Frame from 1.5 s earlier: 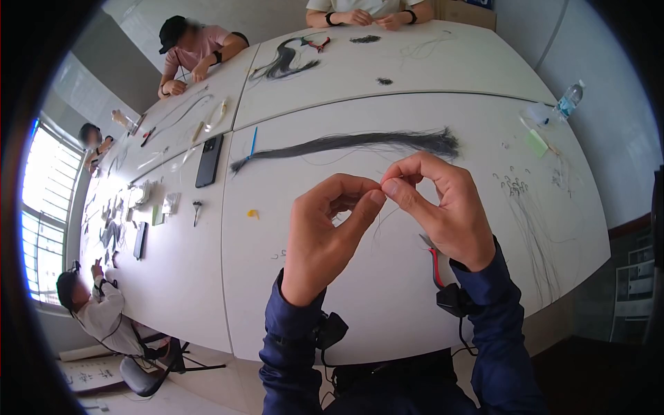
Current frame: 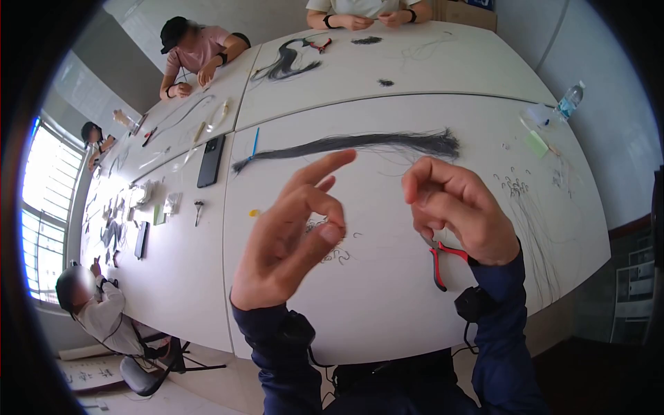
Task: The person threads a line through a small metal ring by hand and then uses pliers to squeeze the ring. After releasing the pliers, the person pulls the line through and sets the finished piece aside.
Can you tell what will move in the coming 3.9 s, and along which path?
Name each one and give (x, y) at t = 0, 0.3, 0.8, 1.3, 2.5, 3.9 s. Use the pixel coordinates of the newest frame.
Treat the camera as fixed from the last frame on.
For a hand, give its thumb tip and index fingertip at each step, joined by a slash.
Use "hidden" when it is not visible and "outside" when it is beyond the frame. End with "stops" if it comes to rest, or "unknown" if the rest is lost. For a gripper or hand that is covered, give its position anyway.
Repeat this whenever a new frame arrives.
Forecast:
thin dark line strand: (378, 216) (398, 194) (366, 204) (369, 190) (377, 219) (369, 221)
small metal hook with ring: hidden (353, 214) (358, 210) (348, 202) (370, 219) (368, 221)
left hand: (336, 229)/(338, 232) (341, 218)/(343, 216) (350, 213)/(352, 214) (340, 203)/(341, 206) (360, 223)/(355, 218) (358, 226)/(356, 219)
right hand: (425, 196)/(410, 199) (458, 166)/(445, 165) (377, 215)/(379, 219) (412, 182)/(412, 165) (393, 220)/(397, 215) (375, 219)/(381, 223)

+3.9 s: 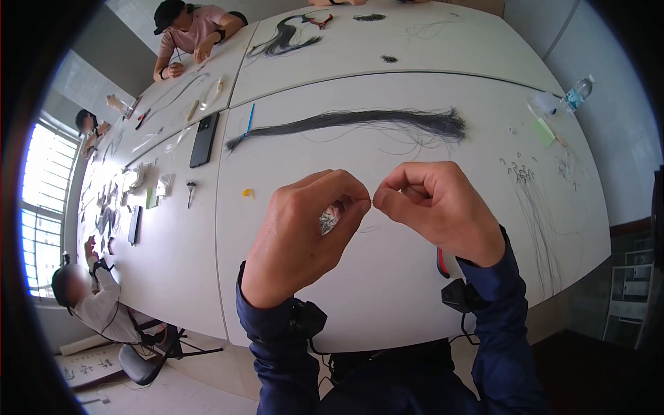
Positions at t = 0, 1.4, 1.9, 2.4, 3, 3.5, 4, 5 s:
thin dark line strand: (372, 202) (386, 183) (369, 164) (383, 192) (376, 181) (370, 170) (408, 199) (397, 194)
small metal hook with ring: (371, 201) (377, 187) (359, 168) (380, 190) (375, 178) (367, 161) (402, 193) (396, 181)
left hand: (361, 207)/(358, 200) (366, 193)/(362, 188) (352, 178)/(348, 172) (363, 200)/(364, 188) (367, 189)/(360, 180) (355, 169)/(352, 164) (383, 195)/(384, 190) (382, 187)/(380, 186)
right hand: (380, 200)/(385, 204) (397, 166)/(393, 172) (379, 187)/(380, 184) (393, 183)/(394, 177) (384, 183)/(382, 182) (386, 193)/(388, 185) (401, 172)/(400, 173) (404, 179)/(407, 174)

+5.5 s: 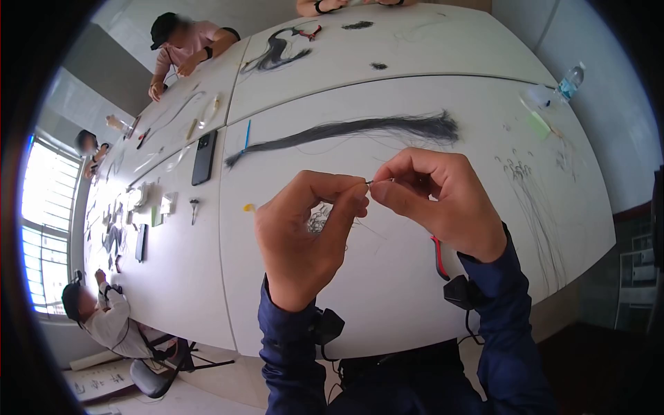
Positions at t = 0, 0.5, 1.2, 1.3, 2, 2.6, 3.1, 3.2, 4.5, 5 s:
thin dark line strand: (378, 182) (395, 211) (386, 223) (396, 209) (359, 180) (371, 185) (357, 178) (367, 186) (388, 229) (374, 194)
small metal hook with ring: (368, 183) (388, 200) (390, 201) (390, 201) (355, 169) (367, 175) (356, 167) (365, 179) hidden (370, 185)
left hand: (356, 192)/(351, 187) (372, 203)/(370, 202) (372, 203)/(370, 199) (375, 208)/(373, 204) (348, 178)/(340, 177) (354, 184)/(350, 176) (348, 181)/(340, 175) (354, 188)/(351, 179) (371, 210)/(371, 204) (361, 198)/(356, 193)
right hand: (377, 194)/(378, 191) (389, 185)/(394, 182) (391, 193)/(393, 187) (390, 184)/(392, 185) (372, 191)/(369, 180) (379, 176)/(380, 177) (369, 195)/(370, 187) (379, 188)/(379, 181) (391, 198)/(399, 194) (389, 215)/(394, 208)

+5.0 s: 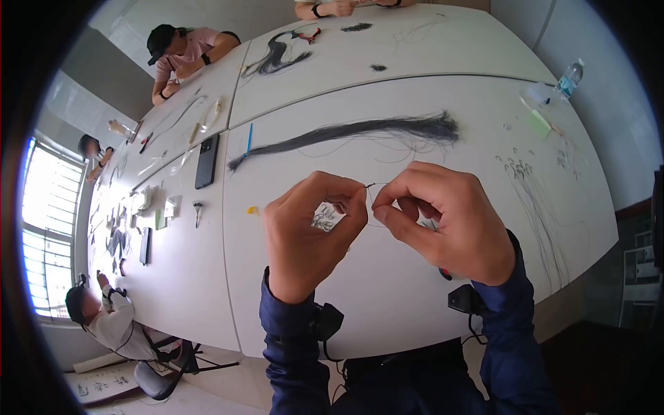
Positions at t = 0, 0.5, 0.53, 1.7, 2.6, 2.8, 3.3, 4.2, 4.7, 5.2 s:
red-handled pliers: (445, 274) (445, 274) (445, 274) hidden (441, 243) (440, 243) (399, 244) (373, 242) (373, 237) (488, 210)
thin dark line strand: (372, 194) (375, 228) (374, 227) (357, 186) (324, 204) (319, 212) (318, 237) (328, 242) (341, 225) (409, 196)
small metal hook with ring: (368, 186) (364, 190) (360, 187) (351, 177) (322, 177) (312, 183) (316, 198) (322, 199) (336, 194) (361, 217)
left hand: (360, 198)/(355, 194) (360, 201)/(351, 200) (357, 199)/(348, 198) (343, 178)/(341, 182) (307, 178)/(310, 186) (296, 183)/(300, 192) (299, 204)/(304, 209) (305, 201)/(316, 202) (319, 199)/(329, 198) (352, 219)/(345, 224)
right hand: (387, 215)/(393, 208) (378, 201)/(373, 191) (377, 202)/(372, 191) (360, 220)/(363, 215) (441, 256)/(465, 225) (439, 262)/(457, 235) (399, 269)/(409, 234) (375, 258)/(386, 239) (375, 251)/(386, 235) (489, 223)/(484, 221)

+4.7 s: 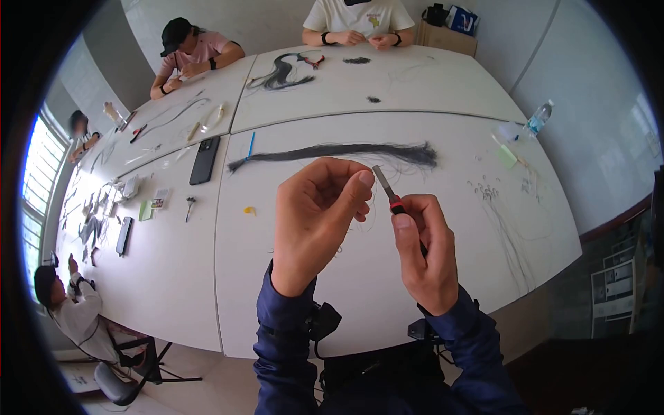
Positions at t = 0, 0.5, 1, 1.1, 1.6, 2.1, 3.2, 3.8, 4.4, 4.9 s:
red-handled pliers: (396, 205) (465, 209) (538, 240) (539, 240) (540, 236) (567, 247) (423, 219) (415, 196) stops
thin dark line strand: (371, 197) (410, 191) (451, 217) (454, 218) (458, 214) (462, 213) (386, 205) (390, 196) (392, 203) (392, 178)
small metal hook with ring: (373, 172) (377, 201) (392, 218) (394, 219) (402, 215) (374, 201) (378, 188) (382, 191) (387, 190) (388, 179)
left hand: (365, 172)/(364, 178) (372, 201)/(363, 207) (387, 218)/(381, 223) (390, 219)/(383, 224) (397, 215)/(390, 222) (370, 202)/(366, 206) (373, 185)/(374, 174) (372, 181)/(377, 178) (383, 190)/(380, 192) (383, 180)/(383, 183)
right hand: (396, 216)/(398, 212) (467, 216)/(462, 218) (539, 243)/(531, 246) (540, 244)/(531, 247) (541, 238)/(534, 242) (566, 247)/(559, 251) (416, 221)/(407, 208) (396, 186)/(390, 197) stops

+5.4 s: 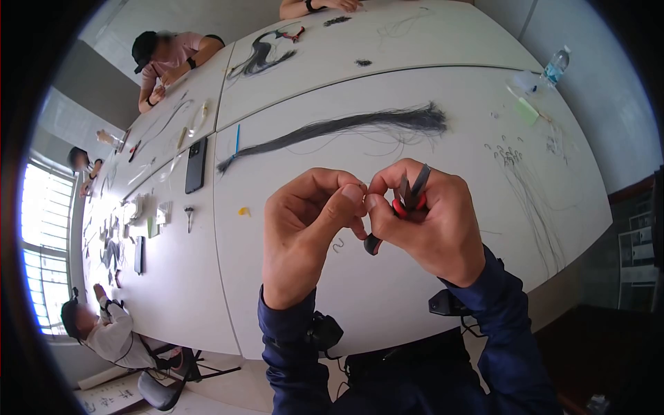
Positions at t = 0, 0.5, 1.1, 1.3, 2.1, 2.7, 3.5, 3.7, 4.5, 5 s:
red-handled pliers: (403, 204) (405, 202) (417, 215) (420, 218) (419, 133) (394, 154) (365, 191) stops
thin dark line strand: (366, 197) (365, 201) (374, 212) (379, 220) (363, 233) (357, 234) (349, 229) (351, 229) (356, 231) (358, 233)
small metal hook with ring: (365, 194) (364, 196) (374, 211) (378, 218) (336, 174) (327, 170) (330, 172) (336, 176) (340, 179) (341, 184)
left hand: (352, 190)/(359, 190) (350, 188)/(358, 189) (364, 210)/(363, 186) (364, 216)/(361, 201) (324, 185)/(321, 176) (320, 180)/(314, 174) (324, 182)/(319, 178) (329, 185)/(323, 181) (333, 188)/(327, 184) (336, 192)/(329, 189)
right hand: (370, 203)/(373, 202) (371, 200)/(379, 204) (388, 209)/(380, 222) (389, 205)/(387, 231) (442, 109)/(412, 103) (416, 130)/(383, 131) (348, 206)/(360, 178) (347, 203)/(362, 179) (353, 196)/(371, 192) (359, 196)/(370, 194)

